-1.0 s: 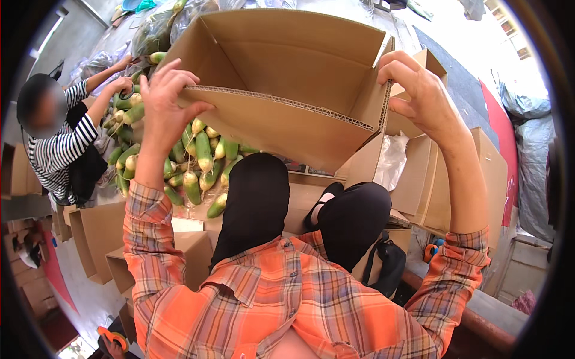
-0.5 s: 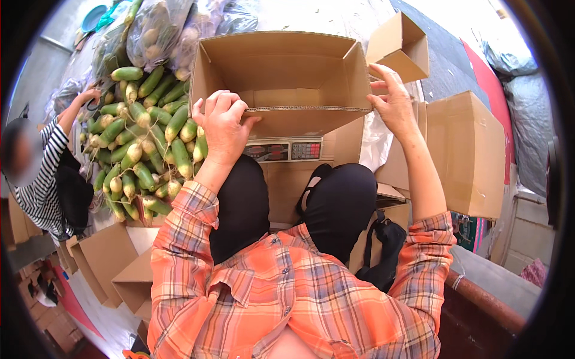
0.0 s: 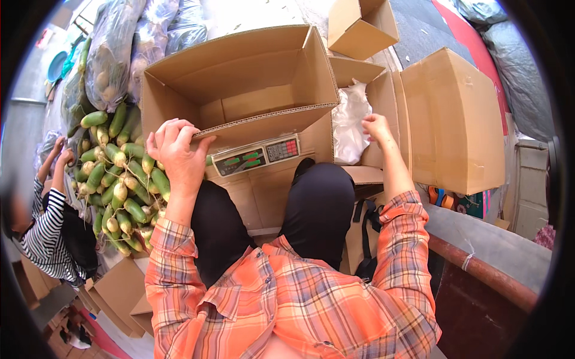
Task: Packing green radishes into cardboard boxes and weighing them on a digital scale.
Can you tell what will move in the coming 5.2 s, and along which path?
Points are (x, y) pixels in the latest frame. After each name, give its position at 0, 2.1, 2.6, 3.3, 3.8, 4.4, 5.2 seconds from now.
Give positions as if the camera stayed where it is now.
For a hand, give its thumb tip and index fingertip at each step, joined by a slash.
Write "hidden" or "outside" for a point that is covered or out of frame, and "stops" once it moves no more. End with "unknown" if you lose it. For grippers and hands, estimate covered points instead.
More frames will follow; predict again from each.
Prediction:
translucent plastic bag: hidden hidden hidden (369, 140) (420, 122) (236, 150) (171, 244)
bundle of white plastic bags: (351, 124) (349, 121) (366, 137) (380, 160) (350, 165) (351, 144) (330, 139)
left hand: (209, 138)/(197, 134) (208, 139)/(192, 136) (282, 142)/(280, 129) (389, 119)/(387, 116) (427, 59)/(427, 57) (78, 123)/(78, 106) (138, 268)/(137, 265)
right hand: (361, 122)/(362, 120) (360, 133)/(360, 134) (396, 126)/(390, 129) (408, 132)/(409, 130) (376, 139)/(382, 127) (370, 109)/(371, 99) (204, 203)/(197, 202)

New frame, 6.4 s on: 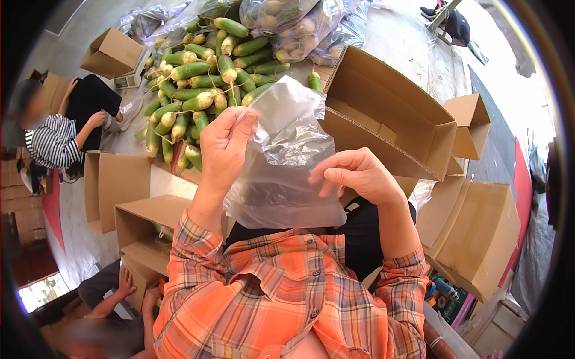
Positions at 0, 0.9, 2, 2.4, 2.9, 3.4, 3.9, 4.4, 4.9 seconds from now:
translucent plastic bag: (283, 162) (267, 169) (272, 187) (283, 188) (292, 173) (332, 117) (358, 100) (415, 46) (417, 107)
left hand: (253, 118)/(257, 116) (273, 173)/(277, 166) (284, 166)/(287, 168) (295, 168)/(294, 170) (285, 152)/(284, 154) (223, 138)/(213, 128) (344, 112)/(337, 69) (232, 50)/(245, 34) (290, 47)/(292, 26)
right hand: (327, 172)/(318, 176) (273, 171)/(286, 176) (298, 156)/(319, 170) (315, 158)/(332, 173) (318, 157)/(322, 153) (456, 106)/(448, 102) (409, 103)/(408, 115) (488, 155)/(493, 133) (488, 165)/(489, 147)

